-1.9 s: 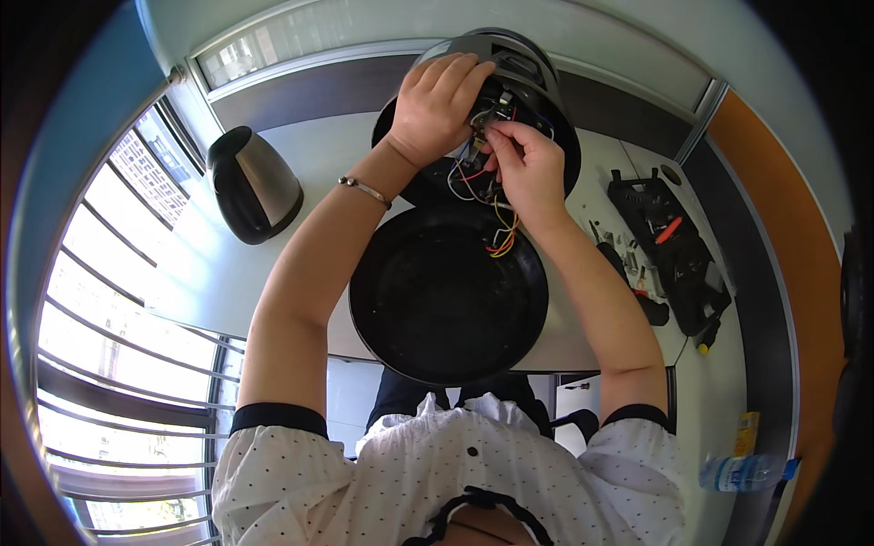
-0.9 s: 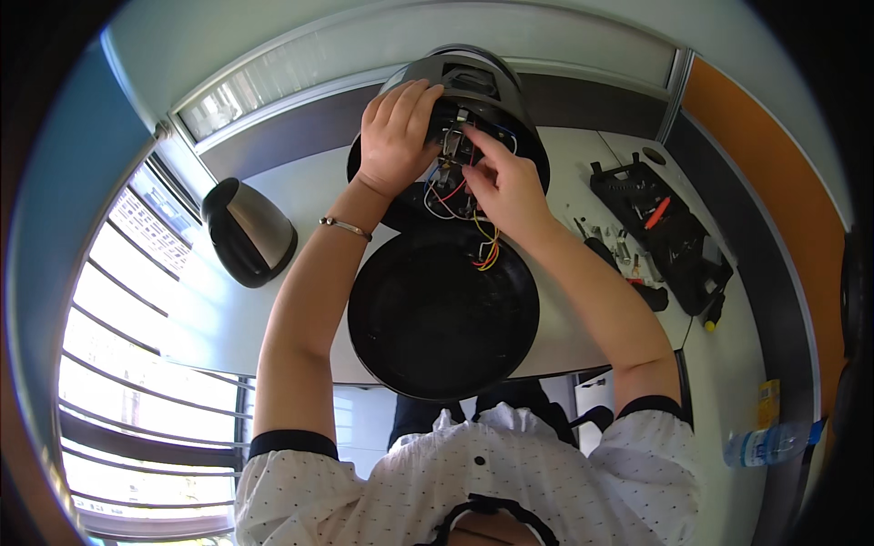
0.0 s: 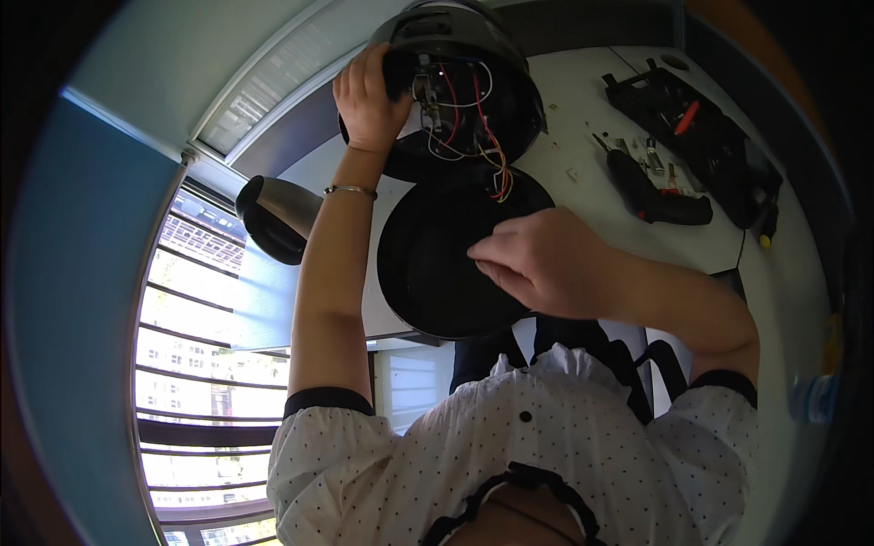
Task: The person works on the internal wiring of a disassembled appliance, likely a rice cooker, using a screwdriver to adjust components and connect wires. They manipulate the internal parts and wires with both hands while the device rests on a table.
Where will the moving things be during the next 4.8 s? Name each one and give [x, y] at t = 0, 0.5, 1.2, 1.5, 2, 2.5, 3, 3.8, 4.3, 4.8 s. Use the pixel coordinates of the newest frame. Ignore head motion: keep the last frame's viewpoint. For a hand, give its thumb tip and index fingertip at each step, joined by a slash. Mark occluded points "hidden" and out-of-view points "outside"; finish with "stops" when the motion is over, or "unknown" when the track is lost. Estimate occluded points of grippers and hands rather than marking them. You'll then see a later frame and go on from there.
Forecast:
black and silver rice cooker body: [448, 87] [451, 89] [445, 82] [437, 83] [423, 86] [418, 90] [419, 84] [426, 82] [423, 94] [411, 100]
left hand: [420, 80]/[386, 45] [420, 79]/[387, 44] [420, 80]/[392, 45] [419, 78]/[393, 42] [415, 79]/[399, 40] [416, 82]/[401, 38] [413, 82]/[399, 40] [412, 80]/[392, 44] [431, 73]/[408, 33] [404, 67]/[398, 40]
right hand: [489, 268]/[481, 259] [596, 498]/[599, 455] [542, 305]/[540, 279] [552, 262]/[570, 260] [507, 167]/[489, 140] [459, 99]/[440, 72] [464, 111]/[437, 73] [468, 97]/[462, 78] [470, 79]/[460, 68] [473, 76]/[463, 69]

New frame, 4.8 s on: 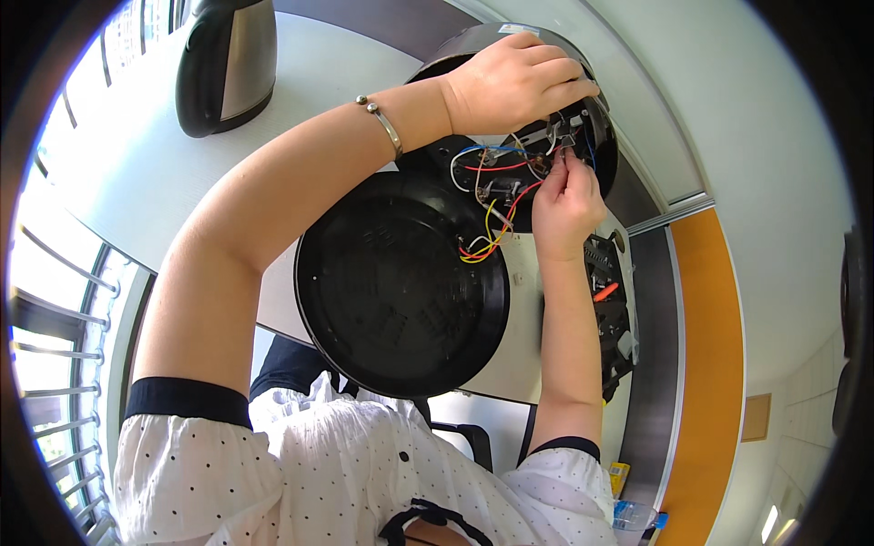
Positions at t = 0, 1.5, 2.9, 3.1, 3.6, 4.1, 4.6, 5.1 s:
right hand: [559, 157]/[565, 148] [565, 153]/[573, 147] [566, 142]/[575, 154] [563, 142]/[572, 152] [566, 144]/[571, 145] [559, 141]/[571, 148] [558, 140]/[568, 147] [552, 138]/[563, 143]

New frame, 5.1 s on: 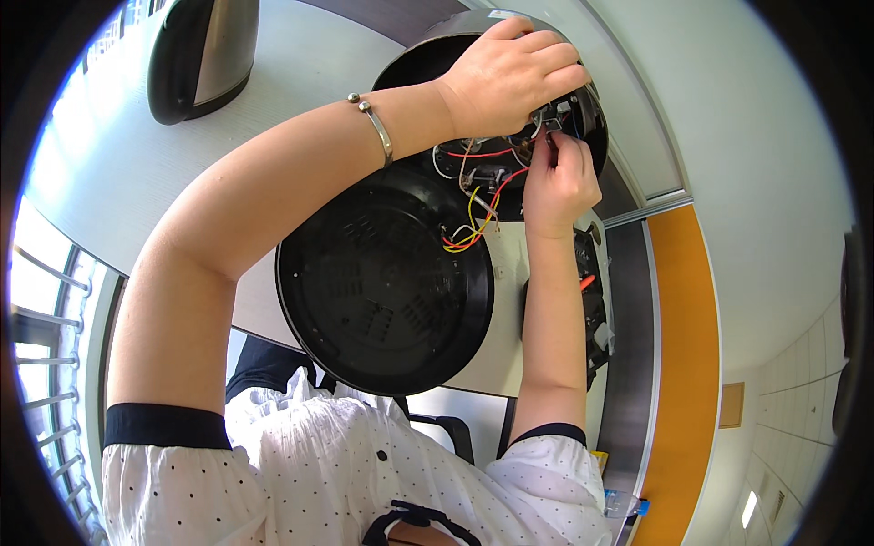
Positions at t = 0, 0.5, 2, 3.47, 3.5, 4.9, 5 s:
black and silver rice cooker body: [494, 109] [510, 110] [525, 130] [528, 118] [529, 119] [501, 106] [502, 107]
silver metal socket: hidden hidden hidden [569, 261] [570, 259] [566, 140] [566, 137]
left hand: [535, 91]/[577, 78] [530, 91]/[582, 74] [515, 87]/[569, 59] [535, 98]/[584, 82] stops
right hand: [541, 129]/[552, 134] [536, 185]/[546, 178] [536, 303]/[543, 299] [571, 272]/[575, 269] [570, 269]/[576, 265] [551, 135]/[564, 139] [550, 131]/[564, 135]

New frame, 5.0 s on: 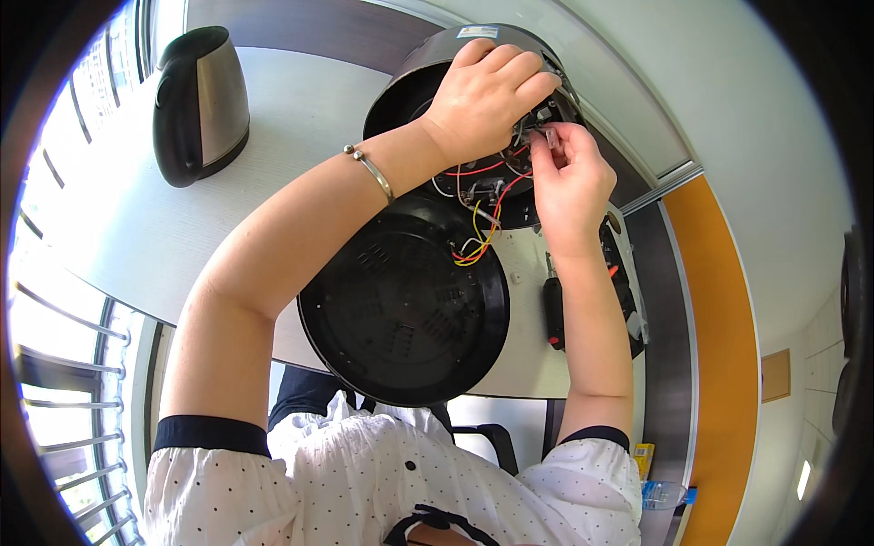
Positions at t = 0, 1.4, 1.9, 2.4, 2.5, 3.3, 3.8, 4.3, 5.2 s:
black and silver rice cooker body: [481, 120] [476, 119] [498, 117] [516, 122] [518, 121] [516, 120] [518, 121] [521, 124] [519, 130]
silver metal socket: [548, 136] [543, 146] [534, 186] [539, 178] [534, 173] [542, 164] [548, 169] [553, 201] [519, 187]
left hand: [510, 105]/[556, 82] [512, 106]/[553, 82] [507, 97]/[552, 81] [490, 101]/[546, 77] [495, 101]/[546, 77] [502, 102]/[543, 72] [501, 102]/[543, 73] [504, 103]/[549, 79] [509, 105]/[555, 81]
right hand: [531, 134]/[546, 135] [532, 143]/[539, 138] [531, 182]/[534, 173] [535, 173]/[531, 163] [531, 169]/[529, 159] [535, 159]/[536, 151] [541, 163]/[538, 159] [564, 186]/[546, 188] [529, 183]/[501, 208]

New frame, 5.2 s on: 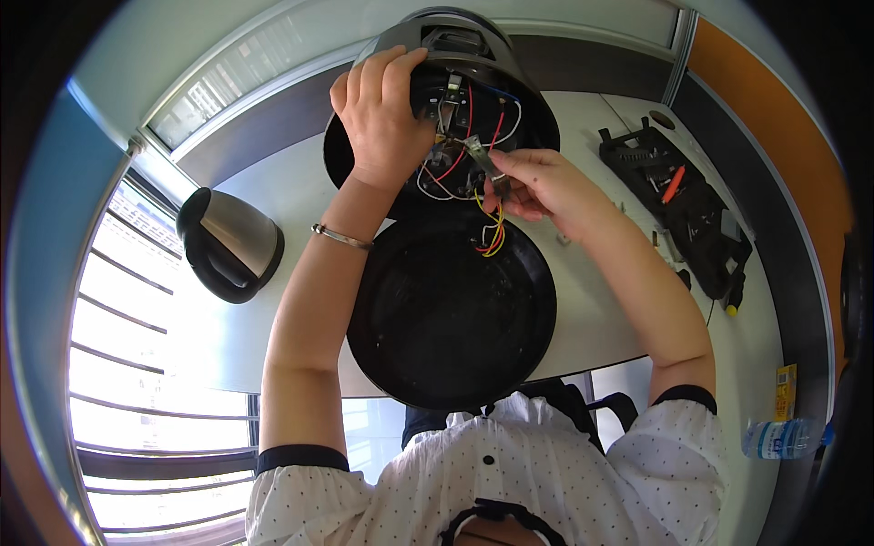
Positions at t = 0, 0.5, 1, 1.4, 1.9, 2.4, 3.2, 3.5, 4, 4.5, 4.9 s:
silver metal socket: [485, 160] [488, 146] [481, 129] [478, 128] [478, 126] [477, 124] [474, 115] stops
left hand: [426, 96]/[426, 50] [431, 95]/[426, 51] [422, 94]/[429, 52] [430, 94]/[425, 50] [421, 94]/[429, 51] [423, 94]/[432, 51] [449, 115]/[447, 49] [443, 109]/[442, 50] [448, 112]/[439, 49] [432, 107]/[437, 49] [431, 108]/[441, 49]
right hand: [489, 151]/[484, 188] [500, 148]/[495, 174] [491, 126]/[489, 152] [481, 120]/[481, 144] [481, 123]/[486, 134] [484, 119]/[487, 134] [487, 115]/[489, 134] [486, 117]/[491, 133] [487, 118]/[495, 124] [483, 128]/[486, 130] [487, 123]/[482, 121]

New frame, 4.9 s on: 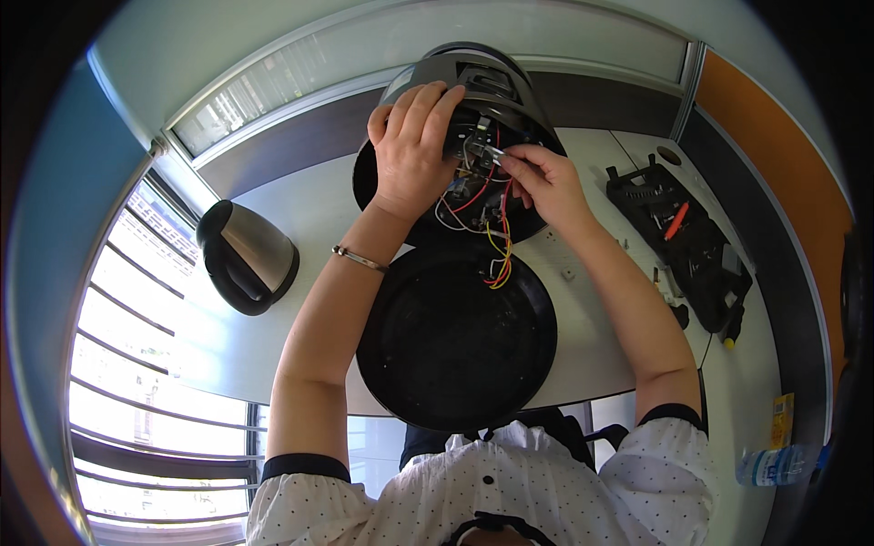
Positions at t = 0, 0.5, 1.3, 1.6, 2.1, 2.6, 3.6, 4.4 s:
left hand: [449, 144]/[462, 90] [454, 139]/[468, 90] [461, 137]/[476, 90] [462, 138]/[474, 91] [461, 135]/[475, 89] [470, 146]/[478, 88] [480, 141]/[479, 87] [463, 137]/[481, 89]

